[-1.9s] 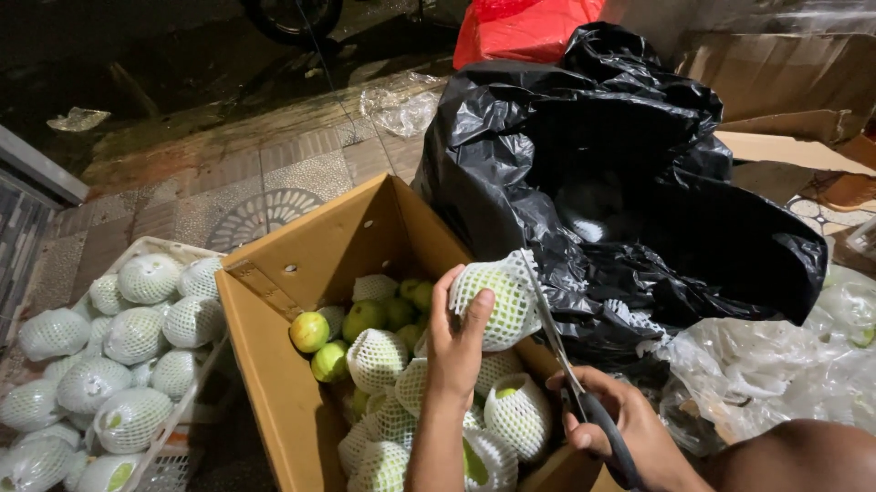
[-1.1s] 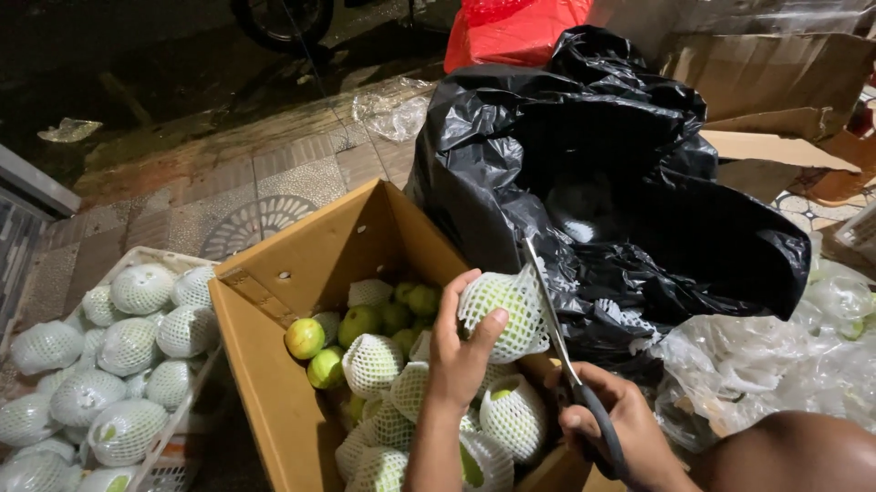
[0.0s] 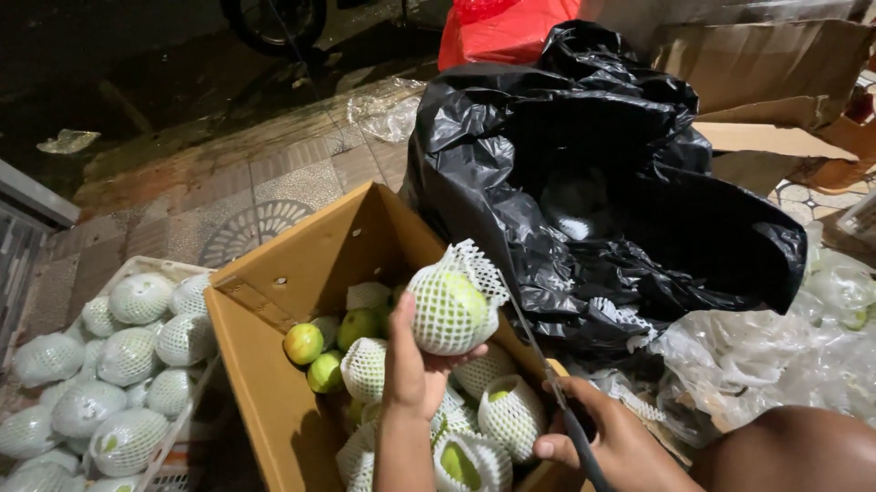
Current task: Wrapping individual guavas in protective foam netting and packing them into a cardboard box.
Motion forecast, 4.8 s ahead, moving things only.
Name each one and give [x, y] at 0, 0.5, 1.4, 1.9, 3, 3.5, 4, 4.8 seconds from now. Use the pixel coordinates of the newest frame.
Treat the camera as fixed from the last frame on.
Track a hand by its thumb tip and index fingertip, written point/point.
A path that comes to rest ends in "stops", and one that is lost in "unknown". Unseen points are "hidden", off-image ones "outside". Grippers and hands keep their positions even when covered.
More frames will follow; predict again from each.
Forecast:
black-handled scissors: [552, 377] [552, 376] [551, 376] [552, 377] [548, 376] [556, 373] [562, 372] [615, 315]
guava wrapped in white foam net: [452, 306] [463, 301] [470, 308] [467, 311] [473, 318] [485, 326] stops
small white foam net strip: hidden hidden hidden hidden [524, 288] [540, 297] [543, 295] [587, 247]
left hand: [409, 296]/[450, 285] [435, 303]/[438, 283] [441, 307]/[445, 281] [430, 302]/[456, 289] [423, 298]/[478, 302] [438, 296]/[488, 313] stops
right hand: [537, 441]/[542, 384] [531, 441]/[537, 385] [531, 412]/[533, 399] [540, 415]/[535, 402] [546, 427]/[529, 391] [546, 411]/[537, 381] [551, 406]/[542, 389] [639, 335]/[574, 344]

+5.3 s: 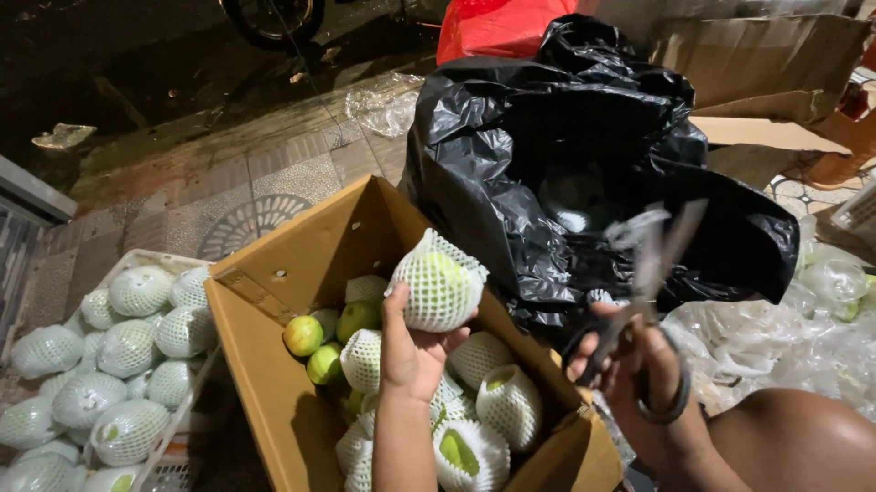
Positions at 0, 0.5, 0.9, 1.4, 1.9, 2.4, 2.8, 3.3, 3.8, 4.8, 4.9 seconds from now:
black-handled scissors: [641, 303] [594, 300] [621, 310] [529, 399] [509, 398] [492, 408] [504, 436] [470, 431] stops
guava wrapped in white foam net: [438, 286] [465, 358] [469, 362] [468, 378] stops
green guava: hidden hidden hidden hidden hidden hidden hidden hidden [432, 170] [639, 220] [636, 221]
small white foam net strip: [635, 227] [576, 221] [583, 232] [616, 249] stops
left hand: [403, 287]/[436, 276] [485, 337]/[454, 341] [476, 348]/[438, 332] [469, 329]/[428, 332] [295, 314]/[295, 315] [304, 305]/[311, 297] [418, 301]/[417, 296] [415, 305]/[414, 309] [457, 184]/[408, 164] [528, 214]/[532, 219] [547, 216]/[550, 220]
right hand: [653, 330]/[598, 310] [607, 346]/[561, 305] [637, 328]/[592, 296] [522, 461]/[497, 414] [521, 455]/[519, 392] [539, 444]/[532, 411] [537, 444]/[524, 404] [584, 303]/[558, 291] [658, 156]/[609, 157] [656, 178]/[645, 200] [654, 179]/[644, 201]

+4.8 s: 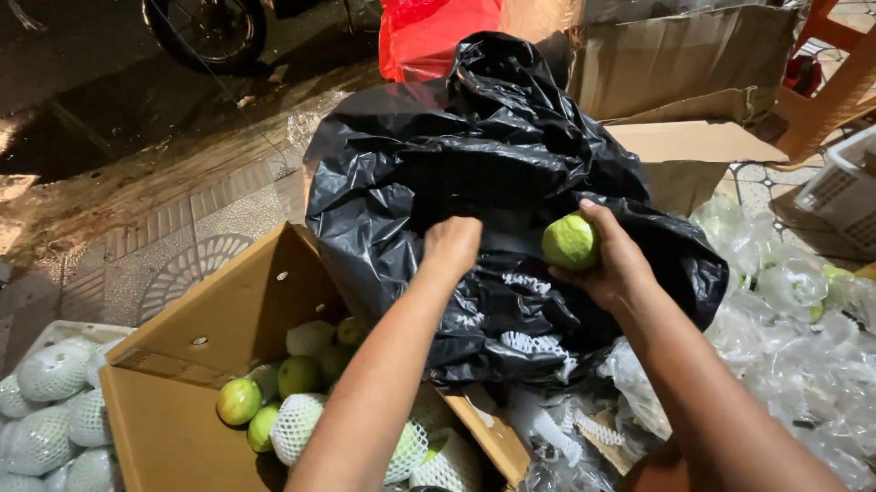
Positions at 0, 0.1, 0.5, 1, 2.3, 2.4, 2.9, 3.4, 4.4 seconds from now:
green guava: [571, 243] [568, 244] [574, 234] [549, 233] [405, 367] [387, 356] [347, 373] [333, 420] [342, 390]
white foam net sleeve: hidden hidden [505, 217] [465, 264] [339, 405] [329, 420] [324, 427] [297, 428] [313, 394]
left hand: [467, 238]/[473, 241] [486, 239]/[492, 242] [497, 226]/[486, 218] [438, 267]/[418, 234] [311, 391]/[327, 387] [296, 392]/[311, 386] [298, 394]/[311, 388] [270, 394]/[276, 387] [283, 390]/[292, 376]
right hand: [580, 199]/[577, 219] [578, 200]/[576, 221] [587, 190]/[581, 213] [572, 189]/[545, 211] [411, 324]/[367, 331] [402, 327]/[370, 328] [353, 373]/[340, 350] [339, 436]/[319, 377] [350, 387]/[325, 356]

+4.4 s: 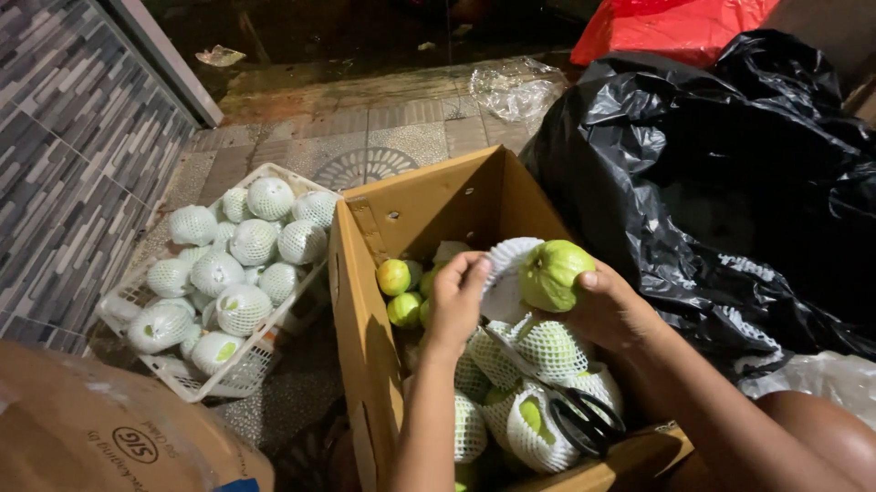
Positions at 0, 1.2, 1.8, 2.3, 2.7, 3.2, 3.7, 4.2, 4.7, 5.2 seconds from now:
green guava: [556, 276] [541, 296] [537, 319] [532, 285] [539, 268] [572, 256] [560, 265] [525, 280] [572, 310] [575, 301]
white foam net sleeve: [508, 277] [490, 285] [502, 284] [523, 265] [536, 261] [570, 252] [558, 262] [487, 272] [438, 275] [471, 283]
left hand: [487, 263]/[495, 257] [481, 276]/[470, 263] [498, 280]/[492, 271] [531, 274]/[524, 267] [555, 285]/[554, 264] [525, 293]/[540, 278] [531, 283]/[520, 274] [442, 252]/[452, 249] [401, 273]/[411, 250] [422, 271]/[436, 255]
right hand: [577, 272]/[541, 248] [557, 295]/[527, 262] [548, 313]/[510, 286] [521, 295]/[531, 254] [547, 278]/[545, 238] [614, 235]/[567, 229] [598, 237]/[544, 239] [569, 279]/[527, 245] [627, 291]/[542, 248] [625, 278]/[544, 250]

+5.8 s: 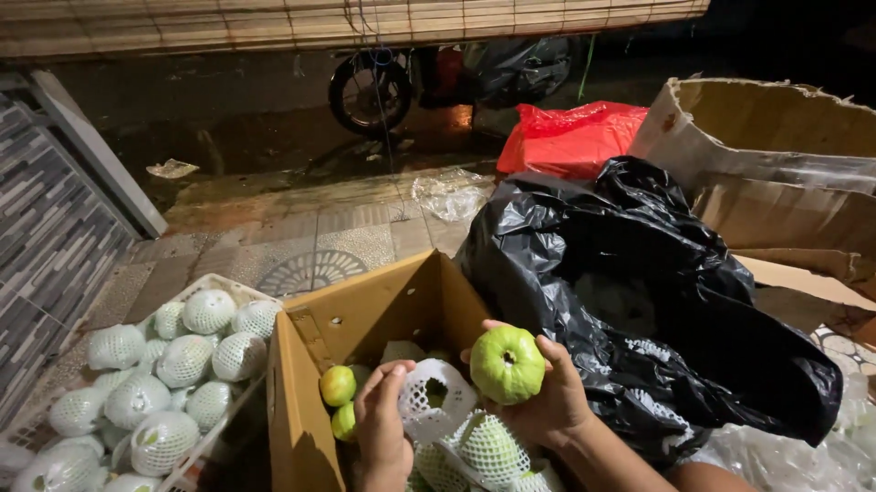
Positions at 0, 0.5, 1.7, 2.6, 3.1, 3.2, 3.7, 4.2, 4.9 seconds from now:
green guava: [506, 364] [505, 359] [497, 372] [479, 372] [465, 398] [471, 389] [488, 376] [481, 388] [488, 416]
white foam net sleeve: [435, 399] [454, 409] [472, 428] [488, 422] [438, 396] [447, 391] [443, 376] [430, 377] [433, 401]
left hand: [399, 369]/[412, 366] [446, 393]/[446, 379] [492, 414]/[481, 412] [474, 407]/[470, 384] [418, 367]/[418, 380] [432, 382]/[425, 384] [428, 375]/[427, 363] [419, 375]/[404, 365] [427, 384]/[425, 372]
right hand: [537, 337]/[484, 325] [535, 338]/[489, 321] [522, 357]/[480, 335] [483, 377]/[479, 347] [471, 404]/[457, 354] [475, 394]/[464, 352] [503, 348]/[477, 353] [483, 375]/[471, 355] [506, 395]/[463, 410]

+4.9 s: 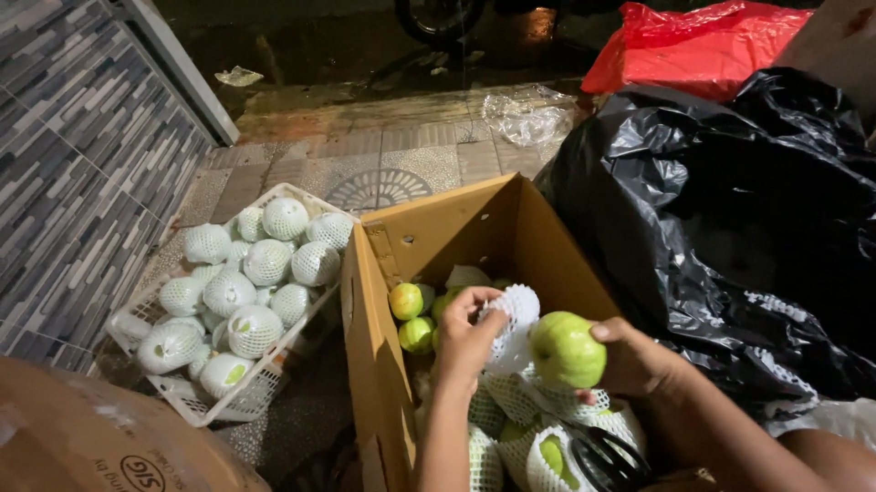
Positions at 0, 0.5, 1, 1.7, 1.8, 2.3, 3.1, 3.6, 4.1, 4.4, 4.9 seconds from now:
green guava: [568, 350] [555, 340] [539, 326] [556, 324] [556, 325] [546, 327] [566, 314] [565, 284] [544, 286] [516, 293] [565, 294]
white foam net sleeve: [509, 328] [534, 292] [532, 297] [554, 318] [552, 317] [542, 321] [563, 303] [558, 286] [545, 285] [517, 290] [565, 291]
left hand: [504, 311]/[503, 299] [539, 306]/[534, 301] [555, 329]/[550, 311] [494, 295]/[495, 270] [548, 319]/[523, 285] [480, 282]/[490, 289] [513, 307]/[509, 327] [511, 300]/[533, 293] [520, 299]/[497, 266] [500, 293]/[495, 274] [527, 308]/[532, 289]
right hand: [593, 332]/[539, 341] [576, 324]/[541, 323] [555, 329]/[540, 296] [588, 309]/[549, 306] [583, 311]/[554, 285] [586, 317]/[533, 315] [611, 297]/[561, 286] [604, 289]/[577, 276] [564, 319]/[559, 268] [555, 317]/[575, 260] [550, 322]/[574, 267]

